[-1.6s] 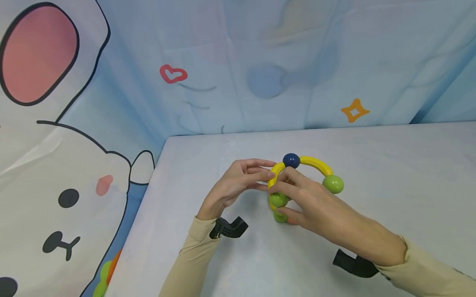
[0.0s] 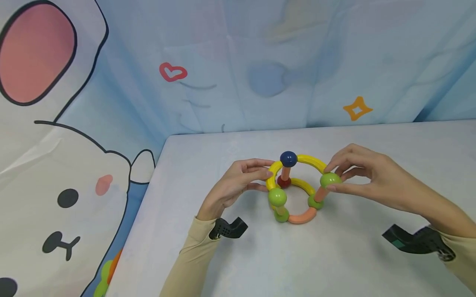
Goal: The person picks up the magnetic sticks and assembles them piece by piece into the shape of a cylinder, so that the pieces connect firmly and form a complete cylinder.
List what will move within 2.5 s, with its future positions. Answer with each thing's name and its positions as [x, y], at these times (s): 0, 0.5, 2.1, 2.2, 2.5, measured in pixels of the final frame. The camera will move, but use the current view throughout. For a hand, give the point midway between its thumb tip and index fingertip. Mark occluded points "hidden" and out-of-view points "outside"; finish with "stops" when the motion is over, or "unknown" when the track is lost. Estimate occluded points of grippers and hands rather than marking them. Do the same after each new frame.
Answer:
left hand: [285, 169] [285, 168] [291, 187] [292, 185] [295, 182]
right hand: [339, 181] [347, 162] [323, 193] [324, 194] [329, 196]

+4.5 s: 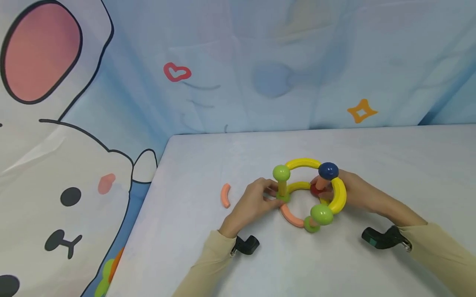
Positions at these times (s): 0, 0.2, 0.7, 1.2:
left hand: [294, 195] [295, 190] [297, 186] [247, 179]
right hand: [328, 192] [334, 197] [340, 201] [322, 184]

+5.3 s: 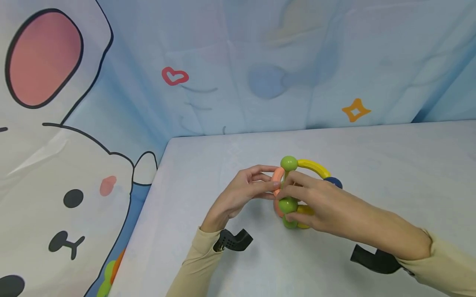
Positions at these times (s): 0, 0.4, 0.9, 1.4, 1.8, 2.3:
curved salmon-orange magnetic stick: [277, 179] [276, 183] [276, 182] [276, 180] [279, 168] [277, 168]
left hand: [291, 177] [290, 173] [292, 208] [301, 213] [293, 211] [293, 212]
right hand: [293, 213] [304, 190] [350, 174] [334, 202] [333, 215] [329, 211]

